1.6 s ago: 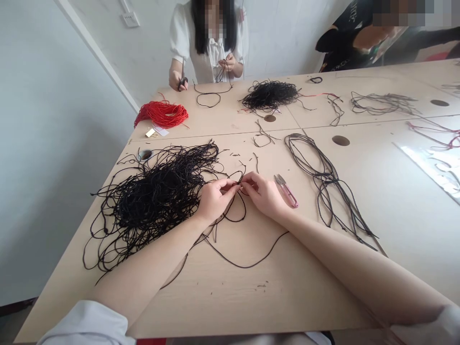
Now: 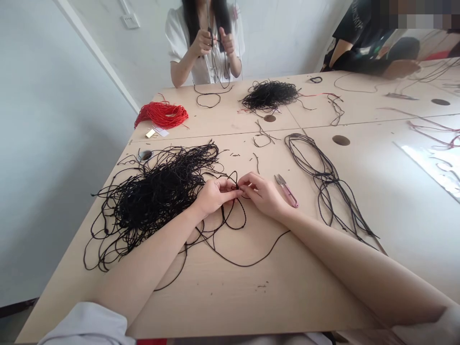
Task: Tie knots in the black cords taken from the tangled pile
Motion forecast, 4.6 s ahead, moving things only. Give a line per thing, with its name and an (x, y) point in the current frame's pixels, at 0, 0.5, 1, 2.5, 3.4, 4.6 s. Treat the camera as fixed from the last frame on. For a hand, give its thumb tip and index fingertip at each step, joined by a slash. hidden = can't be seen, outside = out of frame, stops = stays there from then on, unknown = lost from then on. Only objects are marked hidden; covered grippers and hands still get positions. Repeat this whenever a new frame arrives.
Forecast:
left hand: (244, 195)/(239, 192) (244, 194)/(240, 191) (236, 179)/(239, 184) (231, 183)/(236, 179) (235, 186)/(237, 187) (241, 191)/(239, 196)
right hand: (244, 186)/(240, 188) (243, 186)/(240, 184) (243, 186)/(240, 177) (247, 177)/(243, 174) (246, 184)/(243, 188) (244, 183)/(243, 189)

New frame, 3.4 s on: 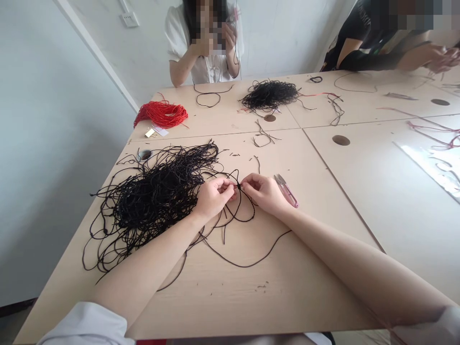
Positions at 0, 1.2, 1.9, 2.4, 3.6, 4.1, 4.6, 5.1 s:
left hand: (235, 186)/(237, 187) (241, 191)/(239, 196) (241, 188)/(242, 191) (233, 186)/(234, 192) (241, 188)/(232, 176) (240, 186)/(238, 183) stops

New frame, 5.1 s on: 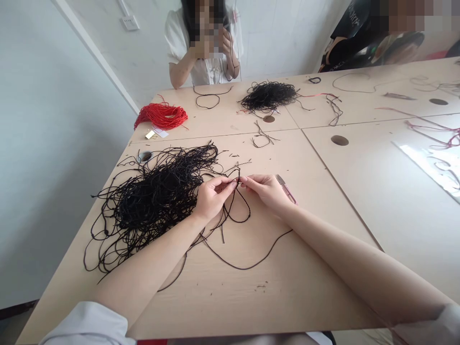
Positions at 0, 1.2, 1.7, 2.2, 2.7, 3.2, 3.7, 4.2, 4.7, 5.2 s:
left hand: (237, 185)/(237, 184) (238, 185)/(237, 187) (236, 184)/(233, 174) (238, 189)/(241, 180) (237, 184)/(236, 188) (236, 188)/(237, 193) (235, 186)/(233, 193) (235, 186)/(233, 193) (241, 191)/(238, 194) (237, 185)/(236, 188)
right hand: (243, 177)/(245, 191) (241, 184)/(240, 188) (243, 182)/(248, 188) (243, 184)/(246, 189) (241, 185)/(241, 188) (240, 186)/(240, 188) (240, 183)/(238, 188) (240, 188)/(238, 189) (245, 192)/(246, 195) (240, 185)/(244, 186)

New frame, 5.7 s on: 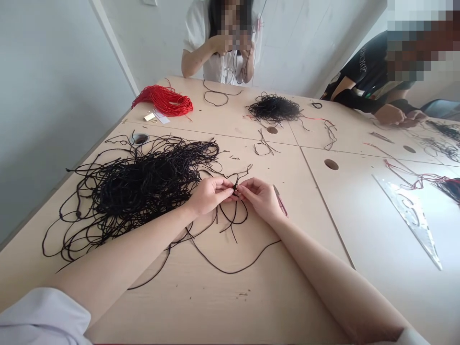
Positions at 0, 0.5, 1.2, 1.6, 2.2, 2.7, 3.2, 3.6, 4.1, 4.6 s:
left hand: (236, 191)/(236, 189) (224, 178)/(224, 182) (234, 184)/(236, 184) (233, 186)/(230, 189) (232, 187)/(232, 189) (239, 193)/(237, 199) (239, 193)/(240, 197) (239, 190)/(236, 194) (237, 192)/(234, 192) (237, 194)/(237, 197)

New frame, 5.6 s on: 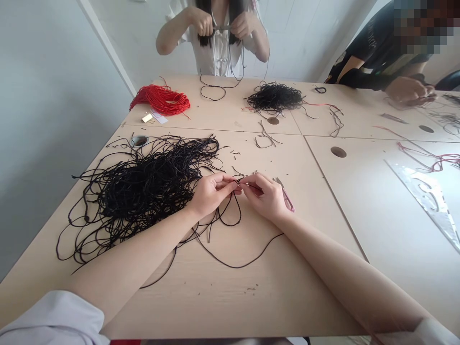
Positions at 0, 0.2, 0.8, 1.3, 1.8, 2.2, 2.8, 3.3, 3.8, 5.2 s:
right hand: (245, 185)/(242, 186) (246, 183)/(243, 185) (244, 184)/(238, 184) (243, 183)/(240, 186) (241, 182)/(240, 185) (244, 187)/(233, 181) (241, 184)/(240, 186) (240, 183)/(240, 184) stops

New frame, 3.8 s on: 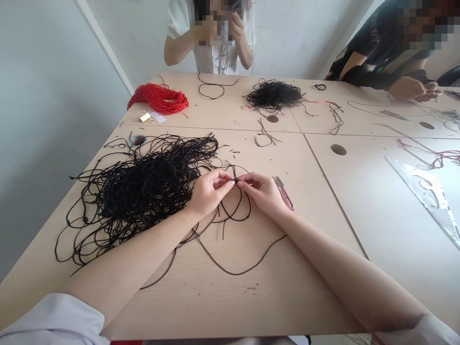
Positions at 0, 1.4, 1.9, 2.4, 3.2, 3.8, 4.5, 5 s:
left hand: (236, 183)/(233, 181) (234, 184)/(235, 182) (235, 188)/(231, 188) (236, 187)/(231, 189) (235, 182)/(237, 181) (231, 184)/(233, 184) (229, 188)/(229, 188) (241, 188)/(238, 193)
right hand: (239, 182)/(237, 181) (239, 183)/(238, 182) (237, 184)/(237, 185) (238, 183)/(239, 184) (239, 182)/(237, 182) (245, 175)/(244, 181) (249, 178)/(247, 182) (239, 182)/(236, 186)

